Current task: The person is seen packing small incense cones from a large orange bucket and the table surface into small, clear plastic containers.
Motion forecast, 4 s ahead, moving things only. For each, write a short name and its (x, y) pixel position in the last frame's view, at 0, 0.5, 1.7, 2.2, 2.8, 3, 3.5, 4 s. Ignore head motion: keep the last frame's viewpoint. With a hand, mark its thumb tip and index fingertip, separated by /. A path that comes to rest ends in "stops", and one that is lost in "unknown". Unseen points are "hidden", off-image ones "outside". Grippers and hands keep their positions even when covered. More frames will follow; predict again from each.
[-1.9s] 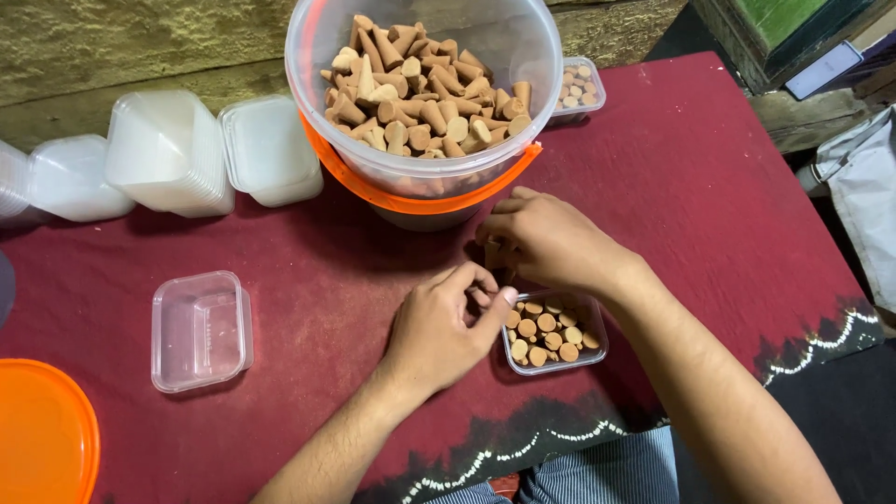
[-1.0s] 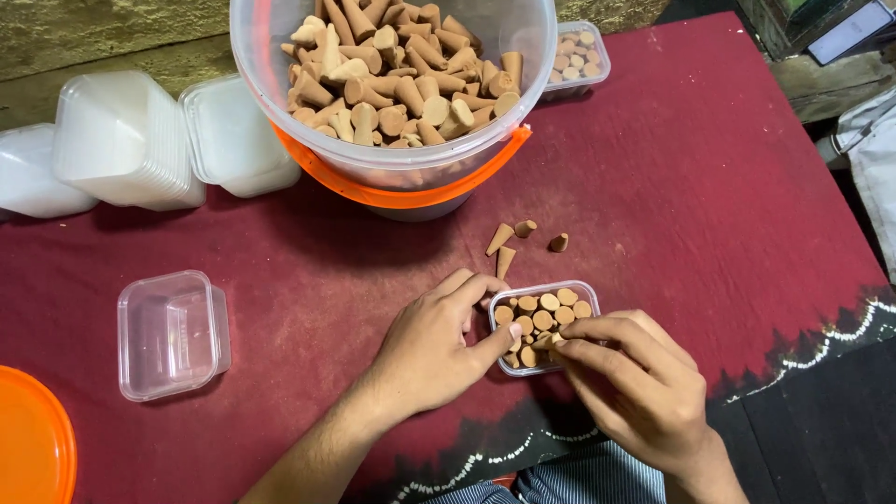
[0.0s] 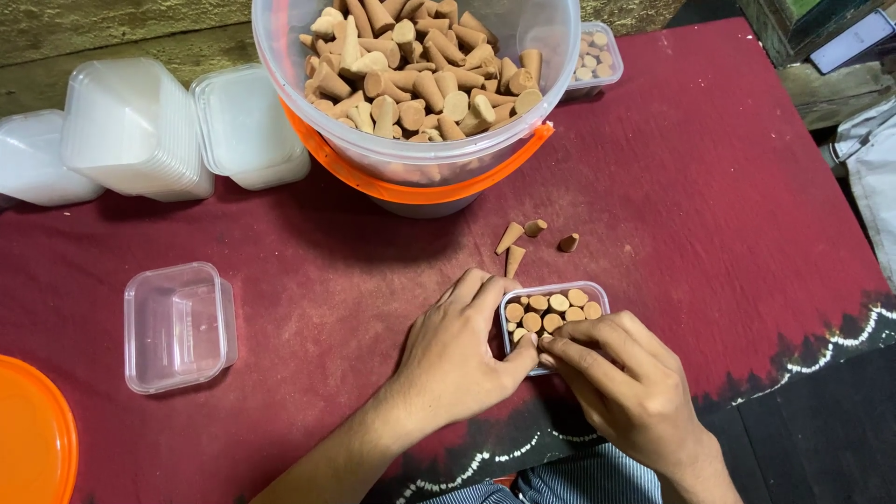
brown incense cone: (514, 260) (514, 260) (514, 260) (509, 258) (584, 332) (607, 361) (607, 368) (594, 364)
left hand: (528, 339)/(516, 293) (520, 327)/(519, 298) (491, 299)/(519, 258) (509, 281)/(484, 275) (558, 332)/(553, 321) (578, 359)/(573, 349) (575, 362)/(573, 329) (567, 359)/(572, 317)
right hand: (549, 358)/(550, 340) (539, 364)/(550, 347) (612, 352)/(609, 324) (610, 354)/(604, 325) (624, 367)/(638, 335) (604, 383)/(618, 364) (613, 380)/(622, 374) (587, 383)/(591, 371)

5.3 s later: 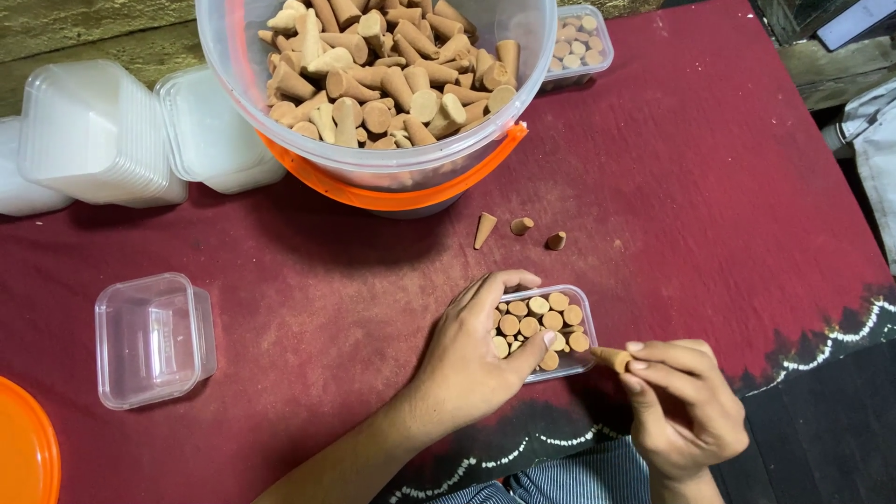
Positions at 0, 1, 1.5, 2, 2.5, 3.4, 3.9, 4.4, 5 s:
brown incense cone: (610, 358) (580, 352) hidden hidden hidden hidden hidden hidden hidden
left hand: (550, 338)/(535, 288) (541, 345)/(537, 286) (527, 322)/(536, 282) (508, 307)/(534, 286) (507, 332)/(538, 277) (528, 345)/(536, 282) (517, 315)/(531, 278) (508, 343)/(537, 276) (534, 363)/(535, 277)
right hand: (625, 370)/(633, 367) (599, 360)/(604, 324) (569, 388)/(559, 363) (542, 396)/(549, 336) (550, 404)/(550, 340) (562, 375)/(559, 327) (546, 374)/(545, 302) (570, 362)/(572, 306) (591, 324)/(599, 258)

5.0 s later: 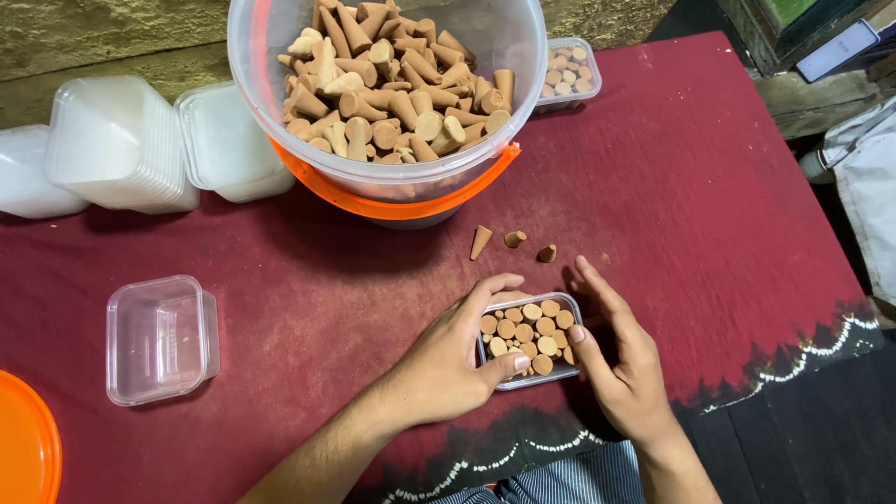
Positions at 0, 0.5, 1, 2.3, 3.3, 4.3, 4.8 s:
brown incense cone: (546, 253) (546, 253) (546, 253) (565, 351) (552, 360) (556, 361) (560, 361)
left hand: (521, 364)/(524, 283) (523, 369)/(526, 284) (527, 361)/(522, 289) (533, 373)/(528, 346) (538, 377)/(537, 355) (536, 384)/(533, 357) (534, 365)/(543, 362)
right hand: (576, 328)/(584, 266) (568, 340)/(575, 281) (582, 301)/(589, 249) (561, 385)/(555, 363) (560, 376)/(559, 358) (558, 377)/(559, 355) (562, 375)/(565, 349)

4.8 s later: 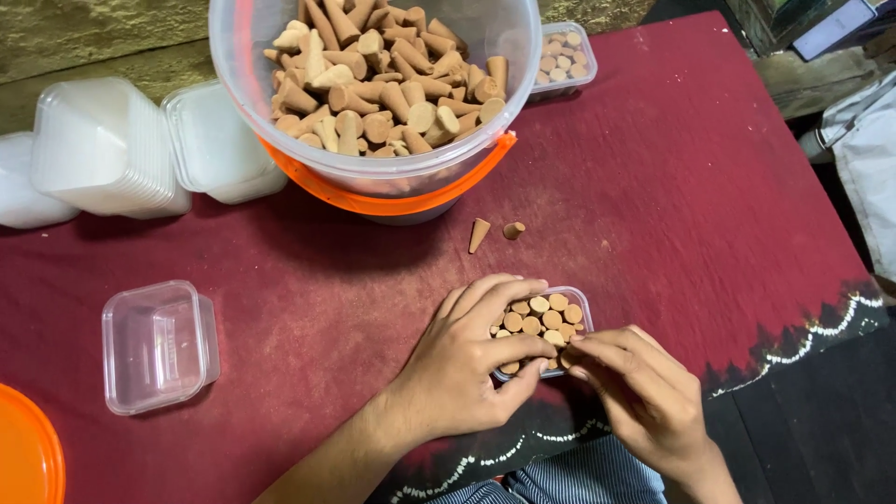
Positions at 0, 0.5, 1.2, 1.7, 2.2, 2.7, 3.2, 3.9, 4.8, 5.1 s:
clear plastic container of incense cones: (540, 333) (548, 354) (566, 378) (575, 399) (573, 397) (573, 395) (575, 396) (579, 400) stops
brown incense cone: (567, 356) (583, 359) (595, 358) (591, 361) (582, 354) (577, 351) (577, 353) hidden hidden hidden
left hand: (542, 362)/(551, 357) (554, 368)/(537, 331) (583, 369)/(561, 322) (572, 344)/(555, 356) (561, 347)/(546, 356) (557, 349)/(542, 357) (556, 353)/(538, 361) (552, 356)/(534, 367) (558, 377)/(542, 366) (567, 395)/(543, 366)
right hand: (570, 369)/(573, 343) (583, 373)/(597, 349) (599, 372)/(608, 356) (589, 376)/(596, 359) (593, 374)/(594, 352) (589, 364)/(582, 352) (586, 373)/(577, 352) (560, 357)/(584, 365) (573, 361)/(577, 358) (571, 362)/(576, 358)

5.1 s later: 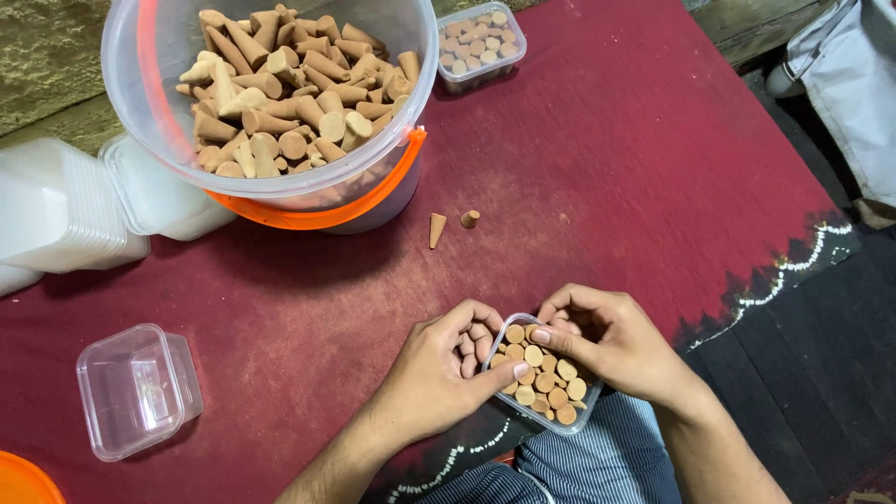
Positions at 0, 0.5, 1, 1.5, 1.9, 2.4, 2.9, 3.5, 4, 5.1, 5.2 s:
clear plastic container of incense cones: (543, 374) (546, 371) (544, 372) (543, 372) (542, 371) (518, 341) (460, 301) (453, 298) (458, 290) (467, 293) (467, 292)
left hand: (529, 368)/(503, 344) (532, 371)/(510, 340) (531, 371)/(508, 341) (512, 358)/(508, 336) (521, 375)/(505, 338) (475, 330)/(467, 312) (416, 308)/(407, 290) (413, 311)/(404, 276) (421, 295)/(424, 269) (432, 280)/(441, 265) (437, 278)/(442, 264)
right hand: (534, 335)/(539, 331) (580, 406)/(569, 340) (579, 396)/(568, 344) (575, 397)/(565, 345) (574, 391)/(562, 338) (554, 342)/(552, 284) (479, 279)/(470, 243) (445, 263)/(430, 239) (453, 246)/(445, 246) (449, 263)/(445, 255) (449, 266)/(447, 259)

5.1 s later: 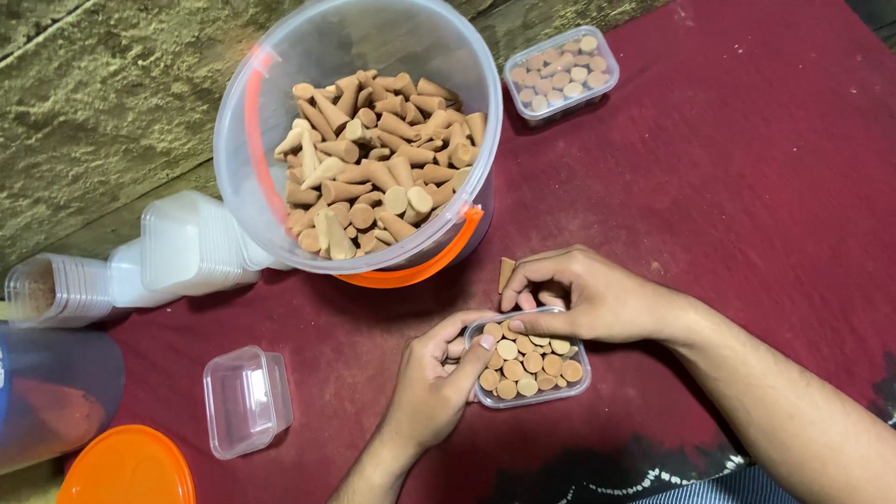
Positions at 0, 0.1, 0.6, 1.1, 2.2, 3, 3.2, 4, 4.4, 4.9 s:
left hand: (491, 340)/(503, 322) (496, 340)/(504, 321) (518, 373)/(503, 319) (511, 380)/(507, 320) (473, 372)/(499, 328) (477, 343)/(499, 330) (482, 344)/(504, 331) (482, 367)/(483, 339) (485, 366)/(484, 337) (504, 383)/(484, 342)
right hand: (507, 328)/(505, 317) (508, 331)/(507, 322) (512, 345)/(498, 315) (517, 373)/(489, 320) (533, 337)/(494, 321) (527, 327)/(492, 323) (510, 332)/(500, 326) (526, 326)/(510, 331) (516, 332)/(508, 330) (515, 350)/(504, 333)

